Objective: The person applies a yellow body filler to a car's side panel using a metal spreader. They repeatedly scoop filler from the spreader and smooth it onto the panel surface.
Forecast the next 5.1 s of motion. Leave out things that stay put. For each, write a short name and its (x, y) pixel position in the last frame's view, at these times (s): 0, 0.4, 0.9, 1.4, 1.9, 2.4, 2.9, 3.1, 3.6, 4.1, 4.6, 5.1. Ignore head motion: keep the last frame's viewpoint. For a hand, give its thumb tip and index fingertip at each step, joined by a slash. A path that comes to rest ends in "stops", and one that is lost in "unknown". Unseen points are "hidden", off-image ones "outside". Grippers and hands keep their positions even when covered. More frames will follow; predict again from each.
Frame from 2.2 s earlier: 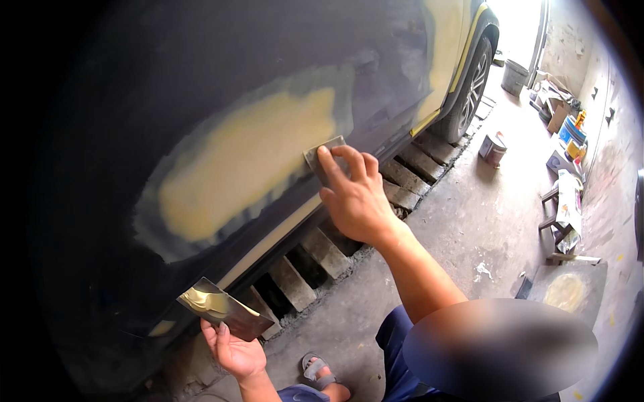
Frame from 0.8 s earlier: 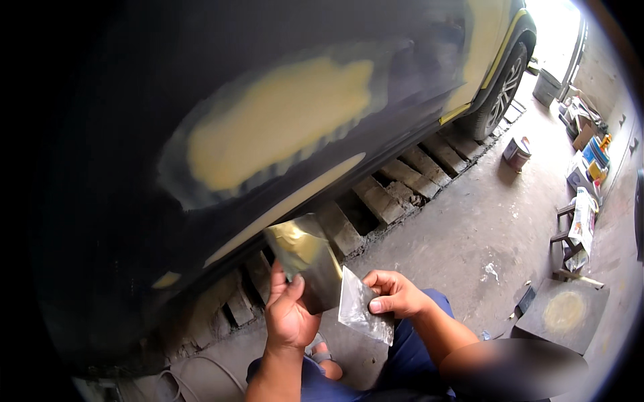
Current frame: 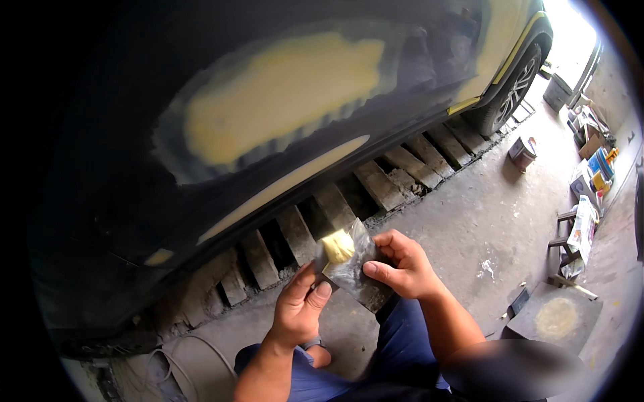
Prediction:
metal spreader blade with yellow filler mound: (332, 263) (296, 305) (277, 286) (173, 290) (70, 247) (62, 250) (62, 250) (62, 250) (61, 249) (61, 251) (62, 255) (61, 257)
small metal spreader: (360, 266) (323, 284) (313, 258) (307, 267) (341, 217) (378, 145) (380, 134) (370, 139) (307, 173) (250, 211) (217, 238) (194, 258)
left hand: (328, 289)/(327, 258) (285, 305)/(286, 279) (270, 301)/(265, 272) (168, 309)/(158, 284) (63, 258)/(59, 235) (57, 258)/(54, 237) (60, 262)/(49, 239) (60, 258)/(52, 240) (56, 256)/(54, 233) (59, 260)/(54, 234) (60, 269)/(56, 243) (59, 271)/(54, 245)
right hand: (366, 267)/(367, 248) (358, 291)/(329, 293) (325, 292)/(309, 271) (309, 273)/(305, 235) (340, 214)/(342, 182) (372, 159)/(377, 139) (370, 152)/(379, 133) (350, 162)/(362, 141) (293, 189)/(316, 165) (236, 231)/(259, 202) (202, 255)/(222, 228) (180, 273)/(197, 249)

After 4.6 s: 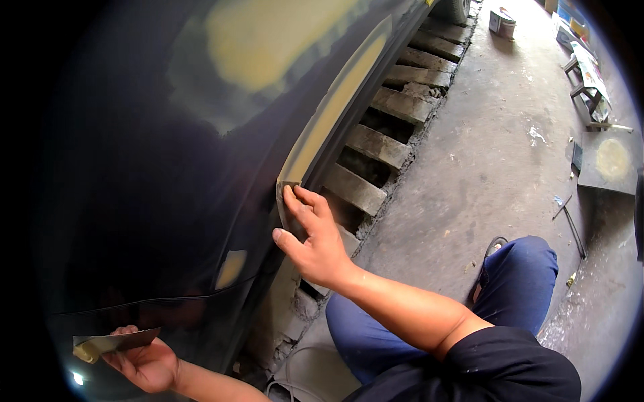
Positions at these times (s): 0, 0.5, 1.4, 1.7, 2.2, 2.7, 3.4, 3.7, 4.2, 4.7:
metal spreader blade with yellow filler mound: (115, 343) (115, 346) (191, 306) (246, 283) (128, 340) (124, 341) (124, 330) (182, 300) (203, 332) (227, 329)
small metal spreader: (288, 205) (271, 248) (295, 271) (312, 258) (396, 28) (314, 137) (270, 252) (288, 263) (296, 194) (281, 278)
left hand: (120, 361)/(101, 333) (119, 363)/(99, 336) (199, 337)/(172, 307) (245, 312)/(218, 275) (127, 351)/(110, 327) (126, 353)/(110, 326) (124, 343)/(106, 315) (180, 321)/(165, 300) (204, 351)/(187, 328) (224, 346)/(212, 326)
right hand: (281, 235)/(288, 191) (263, 275)/(270, 235) (313, 312)/(291, 268) (341, 287)/(317, 265) (396, 38)/(399, 25) (313, 169)/(317, 127) (272, 282)/(265, 249) (307, 302)/(285, 263) (292, 229)/(295, 187) (290, 305)/(278, 269)

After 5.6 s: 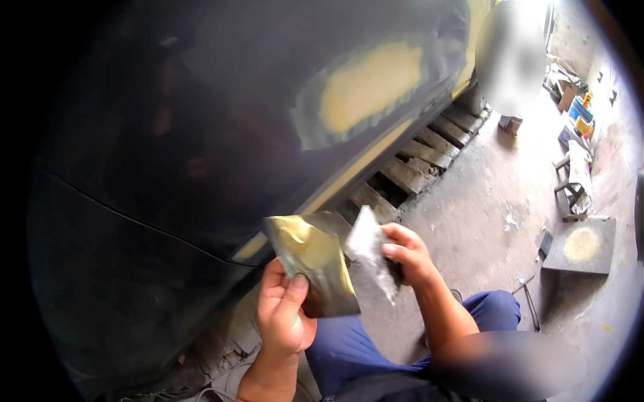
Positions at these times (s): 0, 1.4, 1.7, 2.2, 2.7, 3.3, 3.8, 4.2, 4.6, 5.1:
metal spreader blade with yellow filler mound: (317, 261) (331, 231) (328, 214) (107, 246) (113, 246) (120, 238) (134, 233) (98, 249) (102, 243) (107, 238)
small metal spreader: (373, 252) (377, 221) (369, 219) (425, 151) (409, 129) (405, 138) (406, 132) (398, 136) (372, 158) (341, 191)
left hand: (299, 278)/(296, 250) (321, 246)/(324, 222) (316, 251)/(316, 230) (100, 258)/(92, 231) (117, 256)/(92, 249) (113, 258)/(96, 233) (118, 258)/(106, 216) (108, 268)/(85, 253) (98, 253)/(87, 228) (103, 247)/(91, 218)
right hand: (386, 249)/(374, 236) (398, 250)/(384, 235) (384, 245)/(372, 227) (424, 146)/(419, 133) (410, 142)/(409, 128) (402, 153)/(402, 137) (408, 148)/(405, 133) (397, 149)/(396, 136) (370, 172)/(371, 158) (332, 205)/(344, 184)

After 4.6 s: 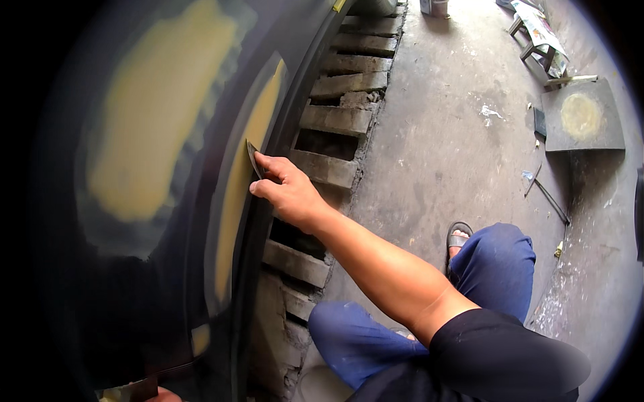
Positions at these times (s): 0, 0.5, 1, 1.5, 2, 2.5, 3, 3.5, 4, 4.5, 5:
metal spreader blade with yellow filler mound: (128, 391) (127, 389) (216, 318) (205, 324) (202, 313) (133, 395) outside (131, 401) (129, 398) (130, 400) (187, 354)
small metal spreader: (255, 163) (244, 226) (261, 331) (252, 321) (233, 331) (280, 156) (245, 200) (234, 262) (237, 295) (231, 288) (246, 331)
left hand: (131, 400)/(115, 389) (129, 397)/(111, 385) (216, 342)/(199, 321) (219, 351)/(204, 331) (239, 350)/(213, 330) outside/(125, 398) outside/(123, 401) outside outside/(117, 395) outside/(117, 397) (191, 377)/(169, 361)
right hand: (257, 185)/(260, 158) (242, 251)/(245, 211) (295, 348)/(259, 328) (291, 328)/(261, 328) (274, 341)/(238, 336) (280, 180)/(277, 153) (243, 226)/(249, 195) (231, 287)/(237, 251) (245, 313)/(240, 278) (235, 311)/(234, 275) (276, 360)/(246, 335)

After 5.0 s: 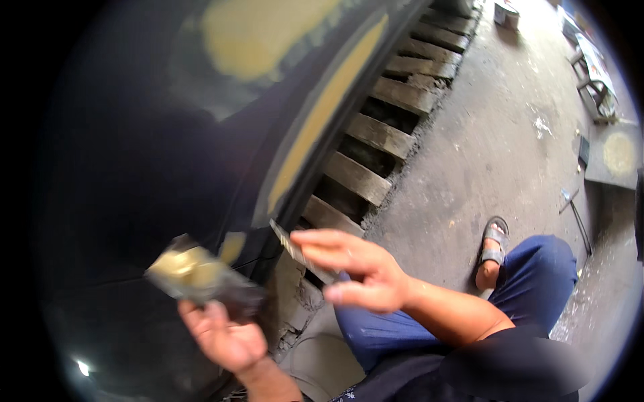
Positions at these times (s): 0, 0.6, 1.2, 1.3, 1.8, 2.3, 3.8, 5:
metal spreader blade with yellow filler mound: (203, 279) (231, 263) (244, 240) (201, 267) (113, 323) hidden (102, 319) (182, 286)
small metal spreader: (301, 254) (286, 267) (291, 247) (307, 219) (406, 58) (387, 46) (315, 138) (286, 250)
left hand: (199, 310)/(176, 285) (257, 306)/(229, 272) (266, 298)/(236, 270) (227, 310)/(192, 291) (118, 335)/(101, 318) (118, 339)/(92, 321) (110, 327)/(92, 312) (191, 315)/(167, 284)
right hand: (326, 299)/(301, 258) (325, 288)/(294, 277) (326, 274)/(296, 256) (340, 246)/(319, 213) (401, 51)/(391, 40) (390, 49)/(385, 39) (309, 159)/(318, 132) (298, 287)/(280, 245)

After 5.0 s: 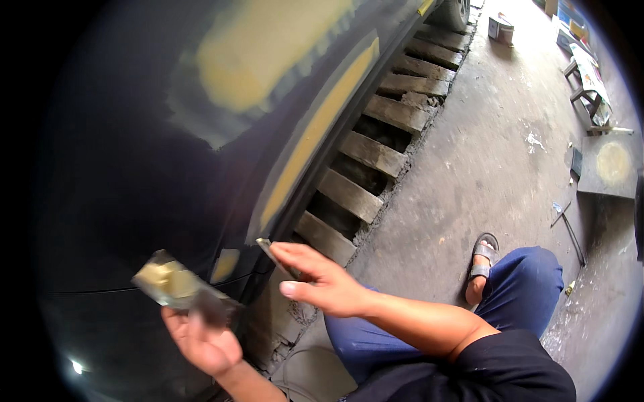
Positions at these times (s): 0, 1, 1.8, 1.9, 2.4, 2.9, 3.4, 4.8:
metal spreader blade with yellow filler mound: (184, 288) (161, 331) (166, 323) (173, 321) (230, 286) (217, 272) (133, 320) (131, 316)
small metal spreader: (279, 260) (372, 49) (269, 230) (263, 242) (283, 280) (294, 248) (393, 73) (284, 186)
left hand: (191, 315)/(171, 286) (169, 349)/(149, 328) (171, 338)/(153, 317) (177, 339)/(158, 316) (238, 314)/(213, 282) (230, 304)/(205, 283) (139, 329)/(122, 311) (138, 330)/(118, 310)
right hand: (288, 294)/(274, 256) (368, 64)/(371, 51) (259, 254)/(270, 216) (256, 264)/(265, 227) (309, 316)/(283, 288) (314, 273)/(294, 253) (392, 64)/(386, 57) (280, 211)/(287, 178)

